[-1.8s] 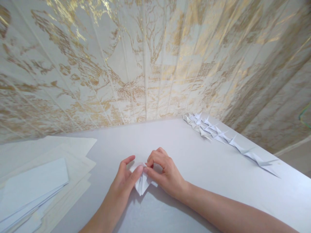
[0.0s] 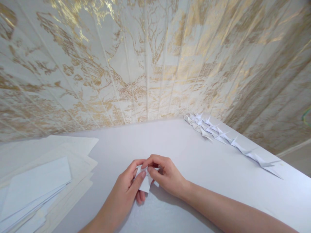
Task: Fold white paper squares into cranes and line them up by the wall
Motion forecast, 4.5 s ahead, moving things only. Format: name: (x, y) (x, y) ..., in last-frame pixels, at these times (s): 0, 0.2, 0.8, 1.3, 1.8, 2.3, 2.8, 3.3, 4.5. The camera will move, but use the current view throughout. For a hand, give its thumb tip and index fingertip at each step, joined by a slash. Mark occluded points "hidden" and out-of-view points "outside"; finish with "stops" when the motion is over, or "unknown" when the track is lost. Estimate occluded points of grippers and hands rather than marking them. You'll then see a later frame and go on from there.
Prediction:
white origami paper crane: (145, 181) (144, 179) (141, 178) (143, 174) (143, 174) (140, 172) (139, 170) (138, 179) (139, 173)
left hand: (147, 168)/(147, 164) (146, 166)/(147, 163) (144, 164)/(144, 166) (145, 167)/(143, 161) (148, 168)/(146, 161) (145, 167)/(143, 162) (142, 163)/(141, 162) (143, 164)/(142, 172) (130, 180)/(142, 156)
right hand: (149, 170)/(142, 172) (148, 165)/(144, 168) (146, 163)/(144, 167) (150, 160)/(144, 158) (150, 158)/(145, 156) (156, 151)/(152, 147) (149, 160)/(148, 159) (144, 171)/(144, 166) (145, 176)/(143, 171)

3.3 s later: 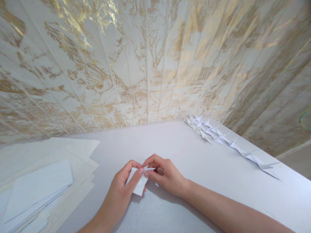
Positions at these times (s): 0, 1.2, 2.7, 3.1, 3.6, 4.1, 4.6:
white origami paper crane: (139, 181) (140, 175) (137, 192) (142, 180) (143, 184) stops
left hand: (144, 166)/(143, 174) (131, 182)/(143, 158) (135, 179)/(144, 181) (146, 181)/(147, 179) (142, 175)/(143, 180) (141, 173)/(143, 177) (143, 167)/(141, 176)
right hand: (145, 173)/(145, 168) (145, 178)/(144, 173) (142, 187)/(144, 188) (150, 174)/(148, 175) (151, 174)/(143, 171) (145, 176)/(141, 170) (143, 179)/(140, 168)

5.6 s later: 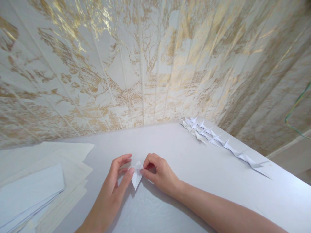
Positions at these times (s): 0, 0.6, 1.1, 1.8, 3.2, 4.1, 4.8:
white origami paper crane: (137, 175) (137, 179) (139, 183) (142, 176) (141, 178) (142, 179) (137, 175)
left hand: (130, 166)/(129, 159) (147, 176)/(149, 179) (147, 182)/(149, 191) (144, 175)/(146, 186) (141, 174)/(138, 196) (142, 175)/(142, 191) (142, 174)/(141, 185)
right hand: (142, 172)/(145, 173) (144, 177)/(140, 177) (146, 178)/(136, 186) (141, 173)/(138, 171) (152, 152)/(157, 166) (138, 174)/(143, 170) (141, 167)/(144, 176)

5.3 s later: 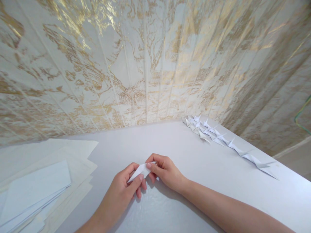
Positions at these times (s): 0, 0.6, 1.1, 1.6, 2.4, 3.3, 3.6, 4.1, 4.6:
left hand: (146, 173)/(146, 179) (141, 166)/(139, 169) (142, 166)/(140, 169) (144, 168)/(145, 171) (140, 169)/(140, 165) (140, 170)/(142, 170) (139, 168)/(138, 173) (137, 168)/(135, 171) (140, 169)/(134, 169)
right hand: (145, 163)/(147, 170) (144, 174)/(143, 165) (142, 172)/(139, 171) (143, 169)/(141, 173) (144, 166)/(145, 169) (146, 166)/(146, 166) (148, 160)/(145, 166) (141, 169)/(147, 170) (145, 167)/(148, 172)

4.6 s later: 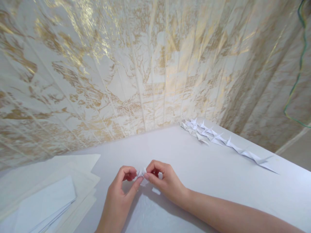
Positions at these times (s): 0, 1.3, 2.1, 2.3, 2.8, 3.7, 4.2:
white origami paper crane: (141, 174) (141, 182) (143, 184) (143, 186) (145, 188) (143, 192) (143, 194)
left hand: (141, 176)/(135, 177) (141, 175)/(138, 179) (144, 179)/(140, 188) (142, 176)/(140, 184) (144, 179)/(141, 187) (145, 178)/(143, 189) (145, 179)/(143, 190)

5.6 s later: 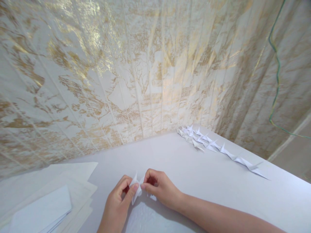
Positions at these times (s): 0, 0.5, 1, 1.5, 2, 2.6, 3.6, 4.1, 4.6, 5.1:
white origami paper crane: (137, 189) (139, 187) (140, 185) (140, 192) (140, 194) (141, 194) (143, 195) (144, 190) (143, 186) (141, 189)
left hand: (138, 183)/(134, 194) (138, 186)/(137, 194) (139, 185)/(135, 195) (138, 184)/(138, 194) (138, 185)/(137, 192) (137, 185)/(130, 190) (138, 185)/(133, 188) (143, 185)/(140, 196) (141, 189)/(138, 186) (138, 188)/(136, 191)
right hand: (138, 187)/(146, 187) (139, 192)/(140, 192) (140, 186)/(146, 189) (139, 186)/(145, 188) (140, 190)/(144, 192) (136, 189)/(141, 194) (138, 189)/(142, 193) (142, 184)/(144, 188) (141, 182)/(145, 186) (141, 185)/(144, 190)

